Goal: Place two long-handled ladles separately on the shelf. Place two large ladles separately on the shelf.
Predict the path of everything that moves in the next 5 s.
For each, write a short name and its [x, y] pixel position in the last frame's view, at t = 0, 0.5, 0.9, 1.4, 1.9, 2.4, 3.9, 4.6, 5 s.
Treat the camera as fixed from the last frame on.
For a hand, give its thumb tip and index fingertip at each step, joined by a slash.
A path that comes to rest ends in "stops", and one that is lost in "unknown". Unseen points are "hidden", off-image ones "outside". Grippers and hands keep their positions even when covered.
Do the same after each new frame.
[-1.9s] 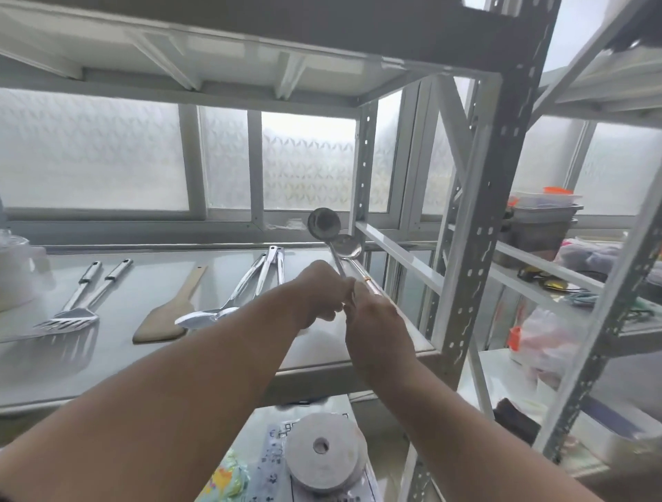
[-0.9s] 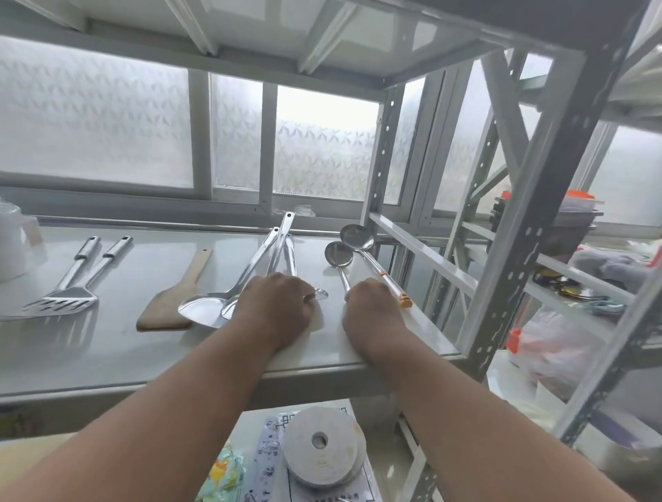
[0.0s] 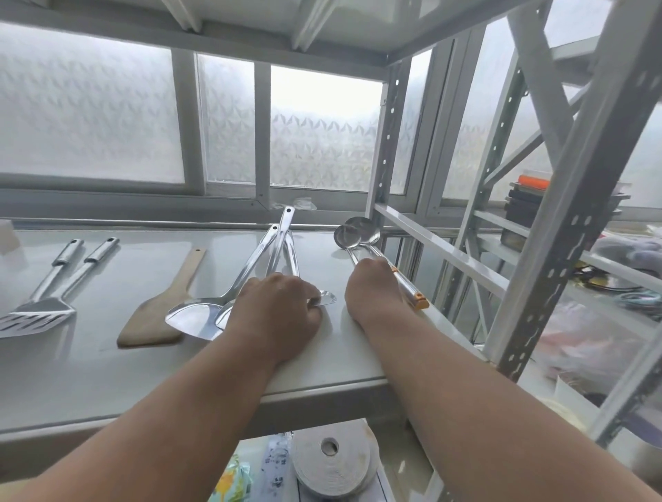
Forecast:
steel wok spatula: [275, 255] [278, 258] [279, 231] [266, 167] [226, 146] [263, 178] [322, 270] [313, 259] [314, 252]
steel wok spatula: [239, 279] [239, 279] [239, 279] [239, 279] [239, 279] [239, 279] [239, 279] [222, 267] [223, 265]
left hand: [313, 300]/[311, 304] [309, 293]/[322, 290] [279, 235]/[279, 256] [180, 133]/[189, 122] outside/[56, 38] [260, 202]/[250, 134] [279, 305]/[277, 313] [273, 305]/[260, 309] [272, 302]/[259, 308]
right hand: [364, 277]/[360, 276] [353, 275]/[350, 278] [366, 286]/[357, 285] [372, 249]/[380, 194] [405, 231]/[396, 217] [332, 308]/[331, 309] [328, 305]/[327, 309] [317, 291]/[318, 291] [318, 283]/[318, 282]

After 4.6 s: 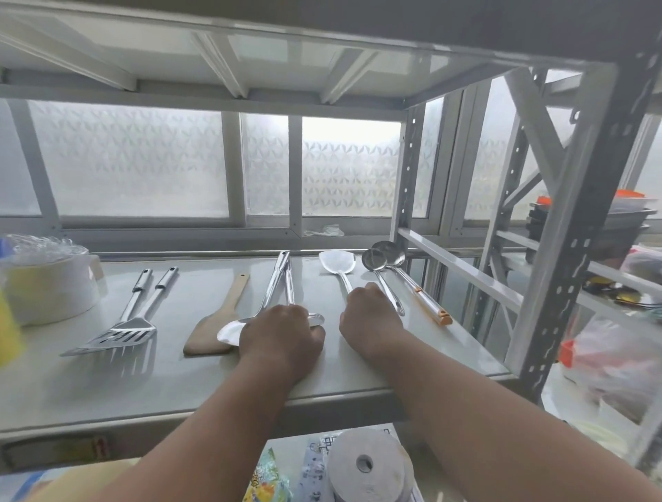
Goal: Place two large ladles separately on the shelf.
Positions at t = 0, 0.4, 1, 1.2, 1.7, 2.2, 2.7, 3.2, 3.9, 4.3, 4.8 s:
steel wok spatula: [270, 290] [272, 282] [278, 289] [279, 289] [277, 291] [275, 290] [264, 293] [316, 259] [284, 248] [309, 247] [326, 277]
left hand: [313, 322]/[302, 326] [312, 320]/[300, 325] [311, 319]/[300, 327] [310, 320]/[300, 329] [309, 321]/[299, 329] [308, 322]/[299, 330] [297, 302]/[308, 284] [281, 246]/[289, 241] [158, 147]/[208, 167] [304, 203]/[295, 151] [331, 319]/[342, 306]
right hand: [350, 310]/[351, 310] [350, 303]/[350, 302] [357, 304]/[358, 304] [362, 304]/[360, 300] [363, 305]/[359, 300] [354, 300]/[356, 297] [346, 325]/[339, 297] [381, 291]/[391, 231] [412, 305]/[412, 298] [364, 356]/[367, 356] [343, 319]/[340, 338]

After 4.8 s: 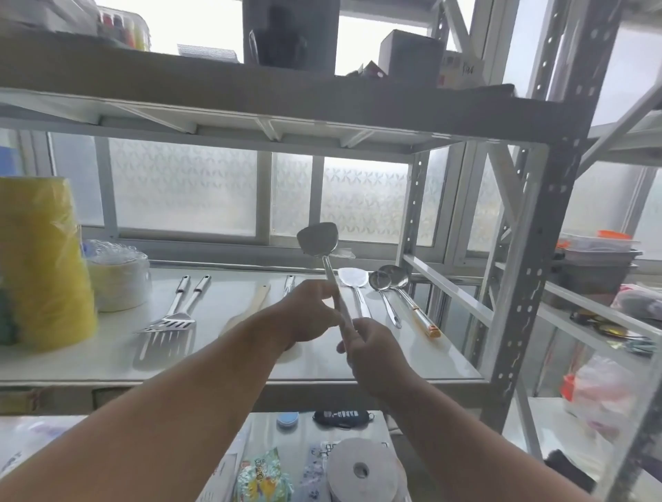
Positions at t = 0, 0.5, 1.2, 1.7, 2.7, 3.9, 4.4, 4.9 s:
steel wok spatula: [332, 282] [328, 315] [317, 303] stops
left hand: [335, 319]/[345, 310] [318, 326]/[325, 300] [297, 335]/[284, 345] [294, 333]/[281, 341] stops
right hand: [345, 320]/[342, 336] [334, 325]/[334, 325] [316, 339]/[316, 338] [321, 323]/[313, 328] [386, 325]/[380, 322] [393, 330]/[395, 330] [398, 334]/[391, 336] [394, 335]/[388, 334]

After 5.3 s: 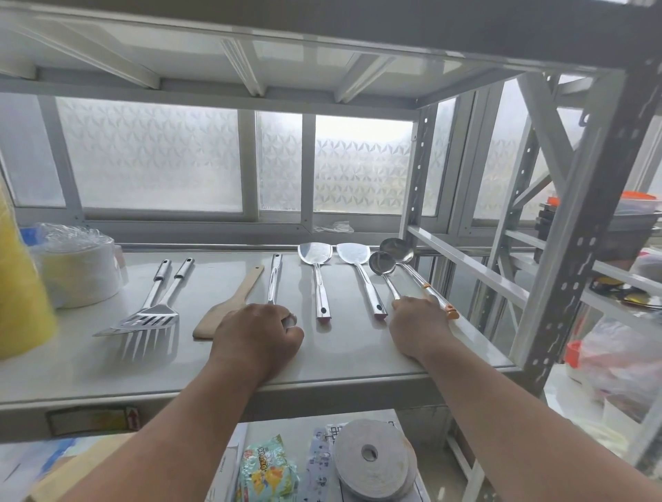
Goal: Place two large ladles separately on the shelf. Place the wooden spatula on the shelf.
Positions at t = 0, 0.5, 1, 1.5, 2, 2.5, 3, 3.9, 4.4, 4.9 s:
steel wok spatula: [273, 288] [273, 288] [273, 288] [273, 271] [278, 254] [274, 262] [283, 277] [264, 311] [261, 292] [263, 285]
left hand: [290, 321]/[276, 336] [291, 323]/[276, 338] [290, 324]/[276, 340] [264, 307]/[289, 300] [211, 247]/[210, 238] [96, 177]/[211, 226] [305, 297]/[277, 284] [236, 316]/[234, 324] [216, 313]/[217, 317] [218, 317]/[216, 321]
right hand: [404, 316]/[396, 317] [404, 318]/[396, 318] [405, 318]/[396, 319] [389, 310]/[369, 285] [381, 279]/[380, 237] [365, 337]/[363, 329] [301, 334]/[293, 369] [236, 385]/[245, 370] [250, 336]/[253, 330] [256, 320]/[256, 309]

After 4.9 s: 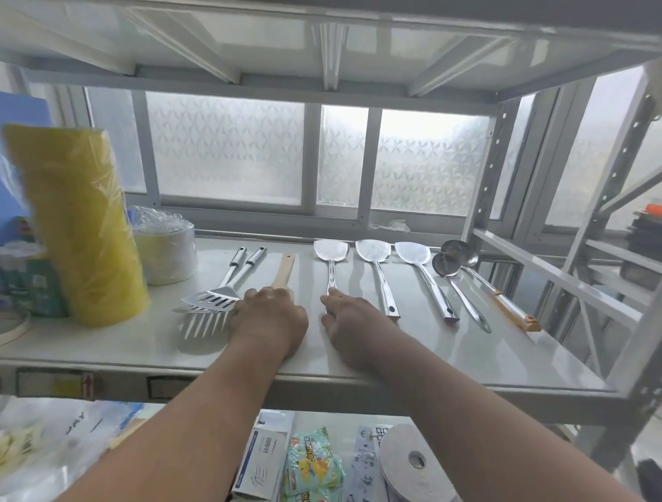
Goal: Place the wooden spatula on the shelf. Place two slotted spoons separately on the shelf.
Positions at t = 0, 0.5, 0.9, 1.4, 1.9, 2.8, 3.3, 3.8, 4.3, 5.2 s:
wooden spatula: [279, 283] [279, 283] [283, 283] [271, 285] [301, 286] [276, 306] [291, 281] [298, 271] [297, 272] [295, 279]
slotted steel turner: [233, 283] [233, 283] [233, 283] [233, 283] [233, 283] [233, 283] [233, 283] [233, 283] [233, 283] [219, 284]
left hand: [288, 306]/[283, 309] [288, 306]/[281, 310] [291, 306]/[284, 307] [254, 304]/[257, 295] [231, 269]/[230, 258] [291, 319]/[281, 313] [289, 296]/[281, 296] [287, 283]/[273, 284] [289, 283]/[286, 292] [209, 311]/[206, 314]
right hand: [327, 312]/[324, 301] [330, 309]/[328, 294] [326, 309]/[330, 287] [335, 310]/[332, 274] [405, 243]/[431, 224] [275, 336]/[266, 344] [294, 314]/[288, 313] [298, 307]/[290, 311] [301, 307]/[291, 311] [293, 339]/[293, 340]

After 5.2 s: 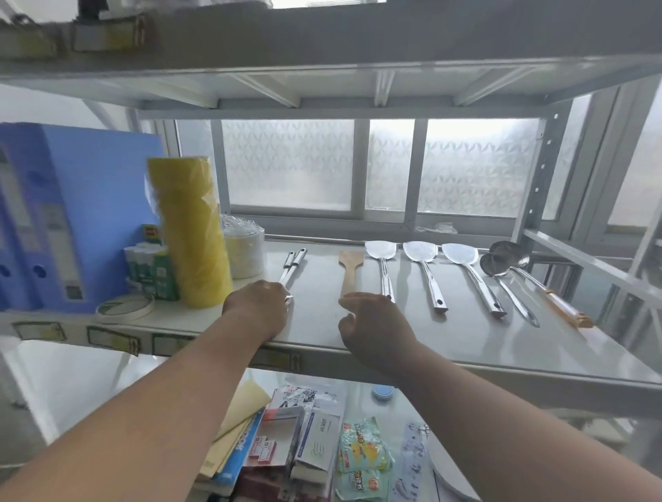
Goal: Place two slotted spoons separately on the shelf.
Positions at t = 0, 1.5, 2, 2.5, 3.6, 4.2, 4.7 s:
slotted steel turner: [289, 277] [386, 253] [350, 252] [307, 283] [317, 261] stops
left hand: [284, 298]/[280, 301] [338, 232]/[327, 223] [337, 281]/[334, 294] [269, 300]/[274, 307] [311, 277]/[309, 286] [299, 276]/[298, 274] [307, 274]/[307, 279]
right hand: [353, 322]/[353, 324] [462, 279]/[457, 249] [378, 301]/[376, 284] [308, 305]/[305, 293] [312, 294]/[307, 301] [314, 290]/[307, 298] [314, 286]/[310, 294]

